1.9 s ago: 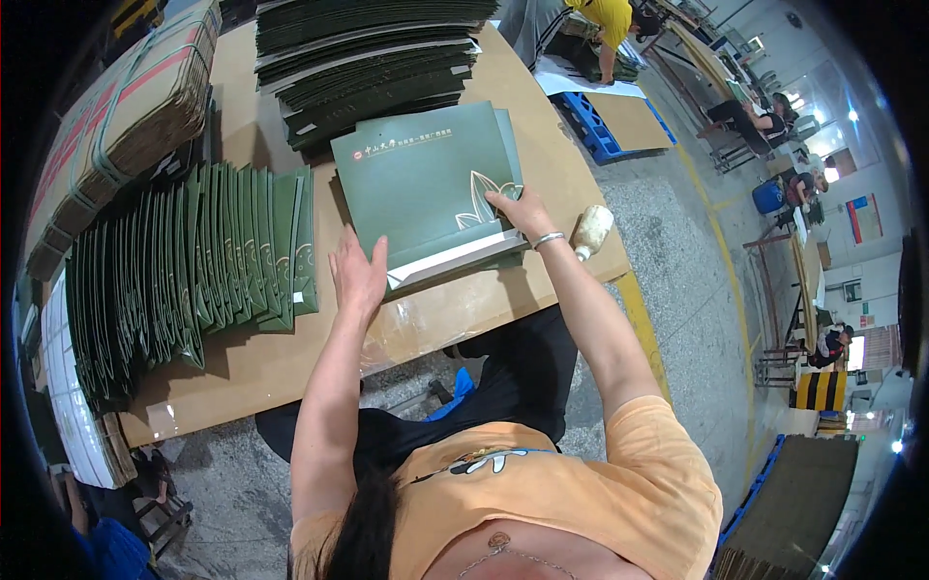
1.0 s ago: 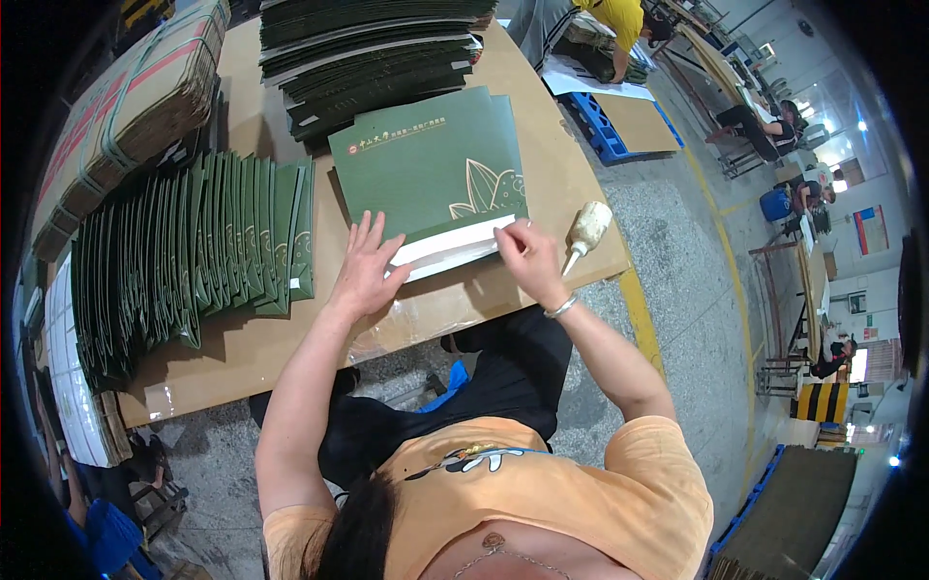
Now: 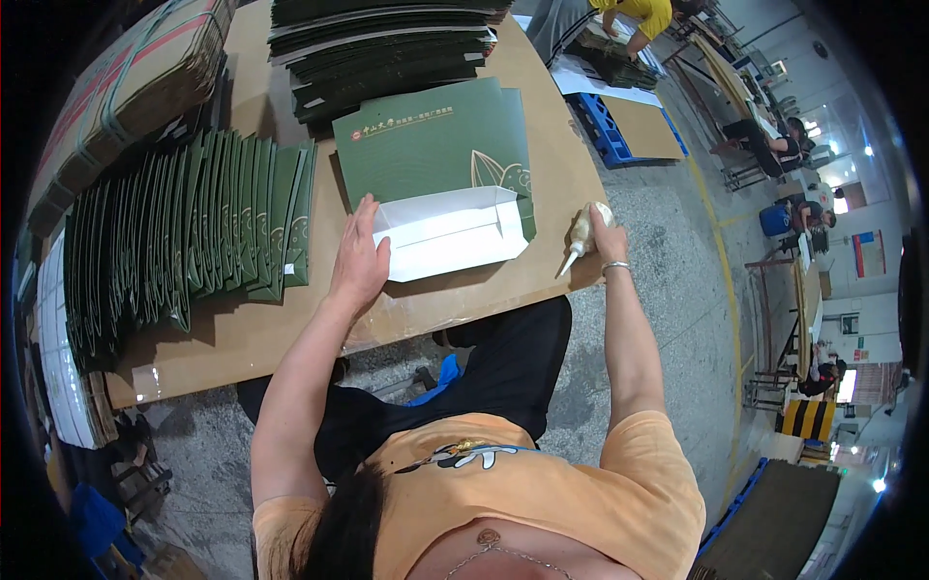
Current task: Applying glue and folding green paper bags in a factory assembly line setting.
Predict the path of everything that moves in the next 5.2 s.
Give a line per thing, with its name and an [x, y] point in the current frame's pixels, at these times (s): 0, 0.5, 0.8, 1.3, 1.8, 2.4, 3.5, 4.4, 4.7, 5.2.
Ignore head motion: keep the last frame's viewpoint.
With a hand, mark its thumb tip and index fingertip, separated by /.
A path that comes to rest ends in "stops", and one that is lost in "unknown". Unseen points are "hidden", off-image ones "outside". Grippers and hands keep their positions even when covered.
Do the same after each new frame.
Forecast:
white glue squeeze bottle: [588, 229] [631, 205] [567, 189] [435, 184] [392, 187] [431, 181] [550, 164] [411, 221] [398, 229] [390, 237]
right hand: [589, 209]/[613, 230] [652, 195]/[633, 192] [595, 179]/[571, 176] [434, 193]/[468, 163] [393, 202]/[432, 161] [433, 189]/[469, 155] [535, 171]/[575, 151] [420, 226]/[446, 196] [406, 239]/[436, 204] [398, 251]/[429, 205]

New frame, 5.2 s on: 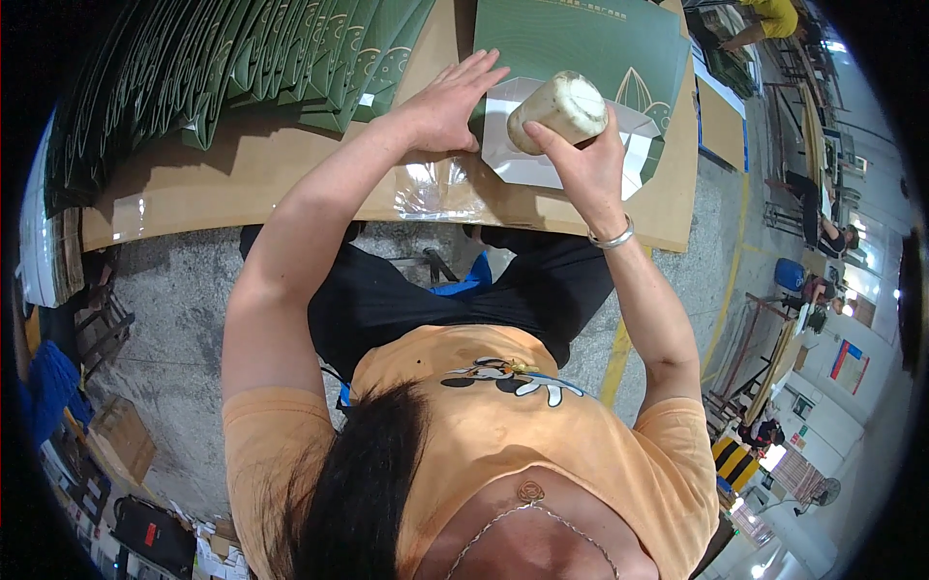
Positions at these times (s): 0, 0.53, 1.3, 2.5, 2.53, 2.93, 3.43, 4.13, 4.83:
white glue squeeze bottle: [557, 113] [575, 133] [618, 151] [693, 181] [696, 180] [704, 180] [682, 201] stops
green paper bag: [573, 75] [576, 75] [572, 78] [573, 80] [573, 80] [573, 82] [572, 83] [569, 61] [563, 56]
right hand: [525, 128]/[571, 98] [546, 145]/[587, 115] [591, 160]/[629, 134] [677, 178]/[703, 175] [679, 176]/[705, 175] [691, 174]/[713, 177] [693, 182]/[680, 202] [588, 170]/[608, 137] [585, 131]/[639, 118]

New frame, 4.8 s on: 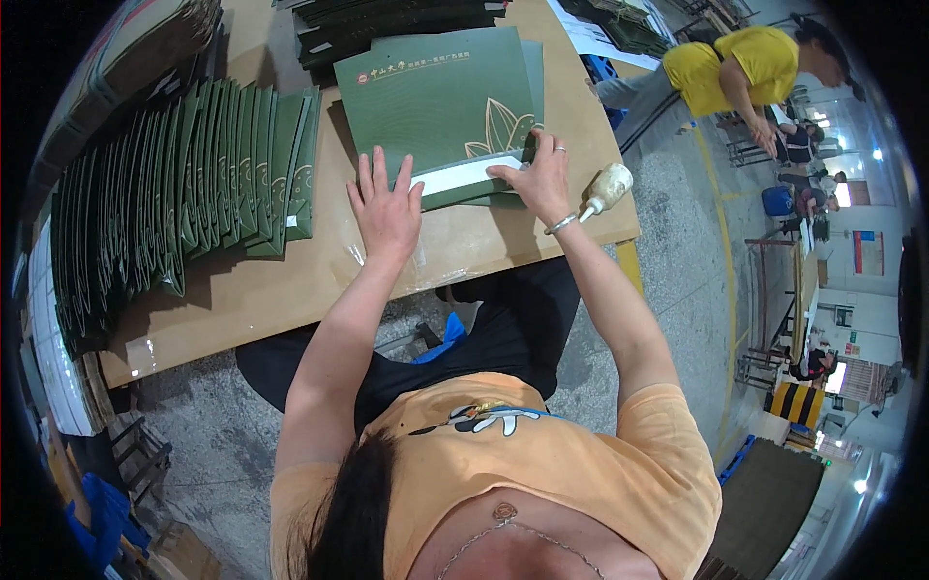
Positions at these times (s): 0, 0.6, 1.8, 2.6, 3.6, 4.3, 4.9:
white glue squeeze bottle: [608, 187] [608, 187] [608, 187] [608, 187] [613, 192] [490, 137] [456, 143]
green paper bag: [437, 113] [437, 110] [311, 155] stops
green paper bag: [533, 80] [533, 80] [533, 80] [482, 130] [481, 121] [449, 129] [445, 124]
left hand: [417, 186]/[408, 159] [356, 179]/[346, 147] [335, 172]/[343, 139] [396, 174]/[389, 159] [401, 216]/[397, 183] [406, 211]/[401, 168] [409, 210]/[403, 166]
right hand: [491, 169]/[535, 133] [502, 160]/[550, 118] [443, 144]/[439, 138] [507, 230]/[513, 215] [614, 171]/[611, 180] [473, 153]/[497, 127] [434, 164]/[471, 125]

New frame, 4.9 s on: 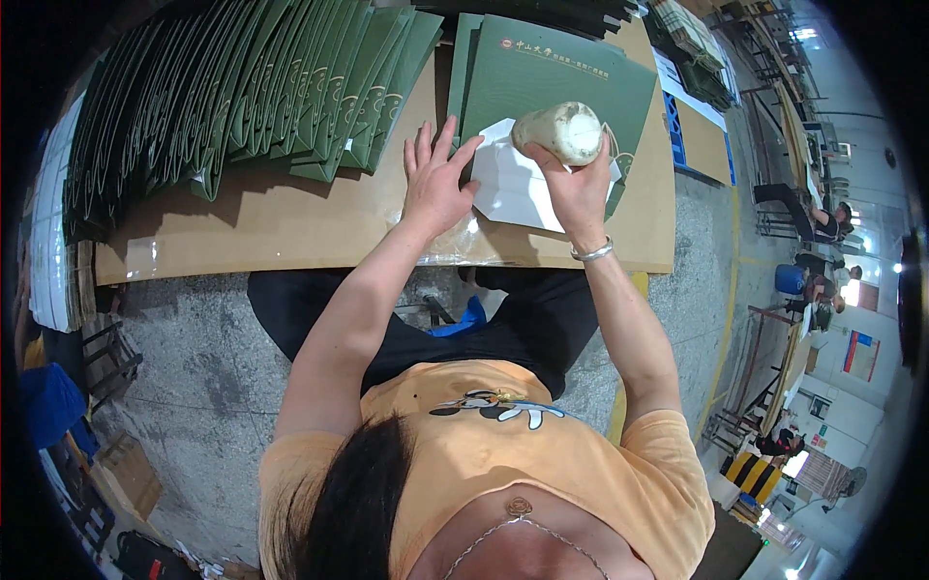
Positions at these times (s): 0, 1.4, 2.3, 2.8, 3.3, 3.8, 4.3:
white glue squeeze bottle: [557, 135] [533, 161] [547, 177] [544, 178] [569, 191] [602, 202] [629, 215]
right hand: [526, 146]/[568, 122] [512, 172]/[544, 152] [526, 187]/[556, 168] [521, 189]/[552, 169] [549, 199]/[577, 180] [582, 208]/[609, 191] [610, 217]/[635, 207]

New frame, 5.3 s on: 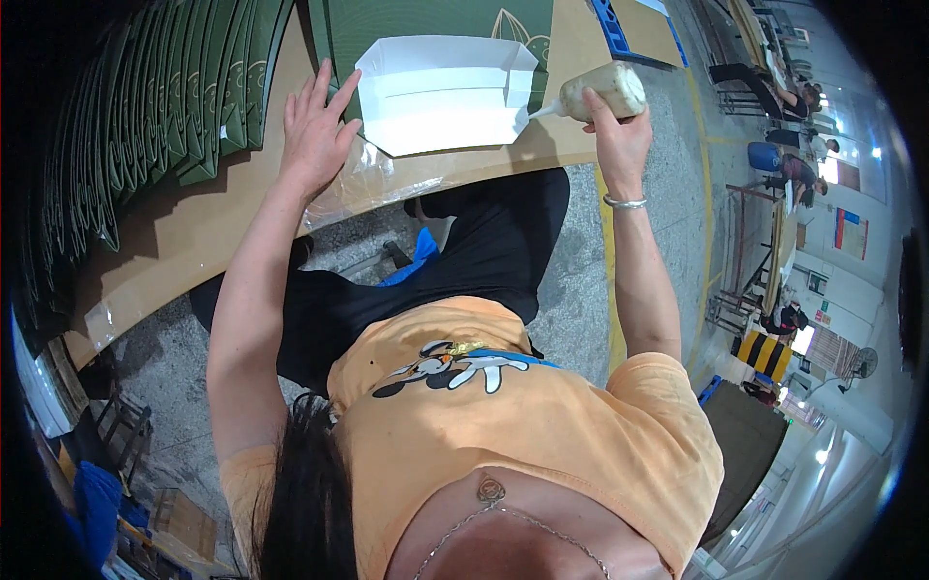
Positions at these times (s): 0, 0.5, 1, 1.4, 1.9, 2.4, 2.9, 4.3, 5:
white glue squeeze bottle: [599, 93] [618, 52] [610, 45] [634, 56] [597, 102] [604, 110] stops
left hand: [351, 118]/[358, 71] [351, 122]/[355, 74] [353, 125]/[357, 76] [348, 120]/[352, 72] [341, 133]/[343, 82] [337, 128]/[343, 93] [362, 166]/[368, 104] [418, 114]/[376, 78] [407, 100]/[371, 77]
right hand: [590, 89]/[612, 88] [613, 46]/[629, 43] [593, 40]/[623, 39] [640, 47]/[638, 54] [580, 95]/[603, 85] [515, 114]/[504, 87] [501, 157]/[497, 100] [479, 127]/[509, 95] [478, 94]/[540, 75]

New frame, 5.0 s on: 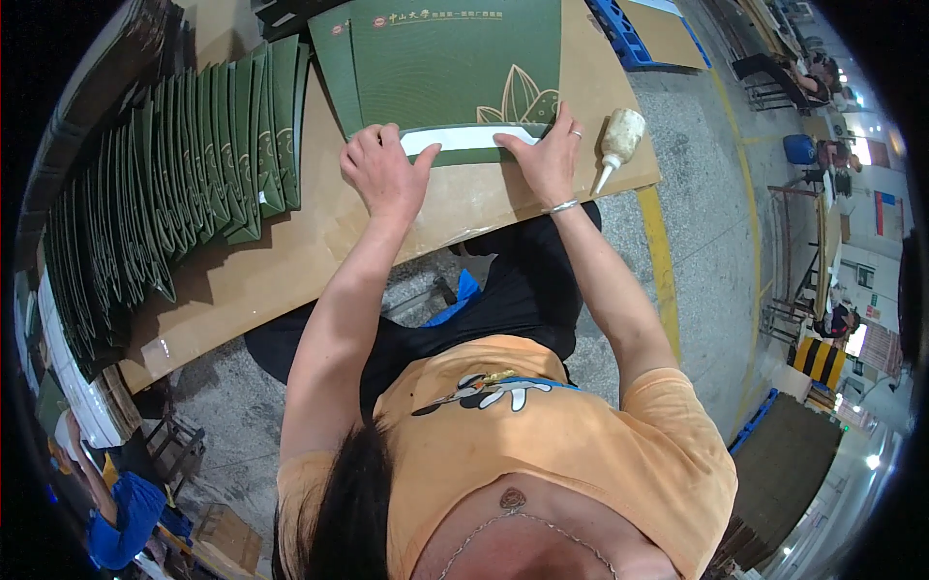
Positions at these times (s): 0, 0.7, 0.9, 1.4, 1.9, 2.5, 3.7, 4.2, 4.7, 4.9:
white glue squeeze bottle: [621, 139] [621, 139] [621, 139] [621, 139] [621, 139] [621, 139] [550, 88] [443, 100] [467, 100] [567, 93]
green paper bag: [457, 80] [432, 84] [392, 100] [319, 111] [270, 106] [286, 137] stops
green paper bag: [335, 70] [335, 70] [335, 70] [335, 70] [335, 70] [419, 71] [443, 107] [445, 104] [447, 100] [441, 107]
left hand: [432, 148]/[394, 130] [290, 137]/[285, 103] [274, 129]/[268, 87] [283, 134]/[276, 89] [316, 148]/[309, 125] [378, 166]/[386, 133] [393, 199]/[370, 145] unknown
right hand: [499, 135]/[556, 107] [514, 136]/[565, 79] [475, 138]/[521, 85] [347, 157]/[386, 97] [307, 193]/[309, 183] [514, 109]/[525, 81] [544, 87]/[547, 70] [409, 131]/[448, 87] [442, 120]/[475, 86] [545, 102]/[564, 82]

